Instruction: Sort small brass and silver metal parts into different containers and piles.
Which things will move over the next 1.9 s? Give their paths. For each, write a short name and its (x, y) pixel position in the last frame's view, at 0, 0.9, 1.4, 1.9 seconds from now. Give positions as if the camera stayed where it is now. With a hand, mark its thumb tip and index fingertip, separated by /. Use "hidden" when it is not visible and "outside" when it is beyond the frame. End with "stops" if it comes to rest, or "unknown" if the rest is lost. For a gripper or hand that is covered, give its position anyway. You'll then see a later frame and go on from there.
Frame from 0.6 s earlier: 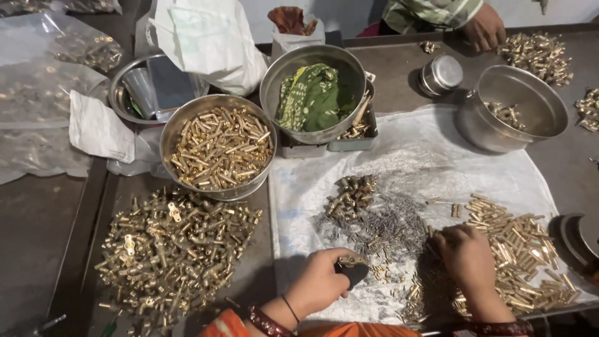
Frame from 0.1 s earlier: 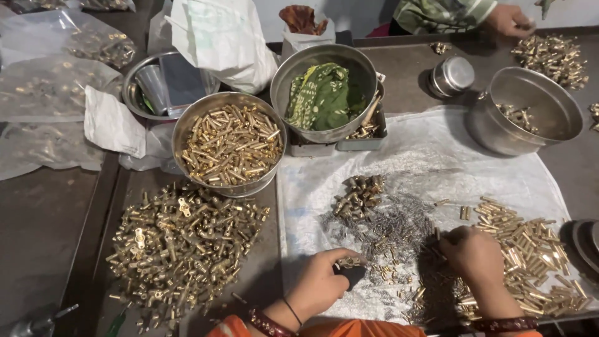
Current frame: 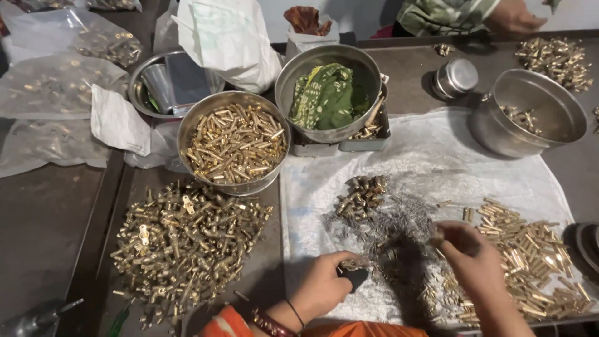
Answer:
brass fitting with flange: (353, 265) (362, 281) (354, 279) (345, 277)
small brass pin: (436, 236) (377, 273) hidden hidden
left hand: (348, 282)/(365, 264) (367, 295)/(369, 293) (368, 281)/(372, 291) (351, 253)/(356, 271)
right hand: (436, 246)/(437, 237) (388, 276)/(386, 253) (380, 291)/(380, 258) (429, 282)/(428, 272)

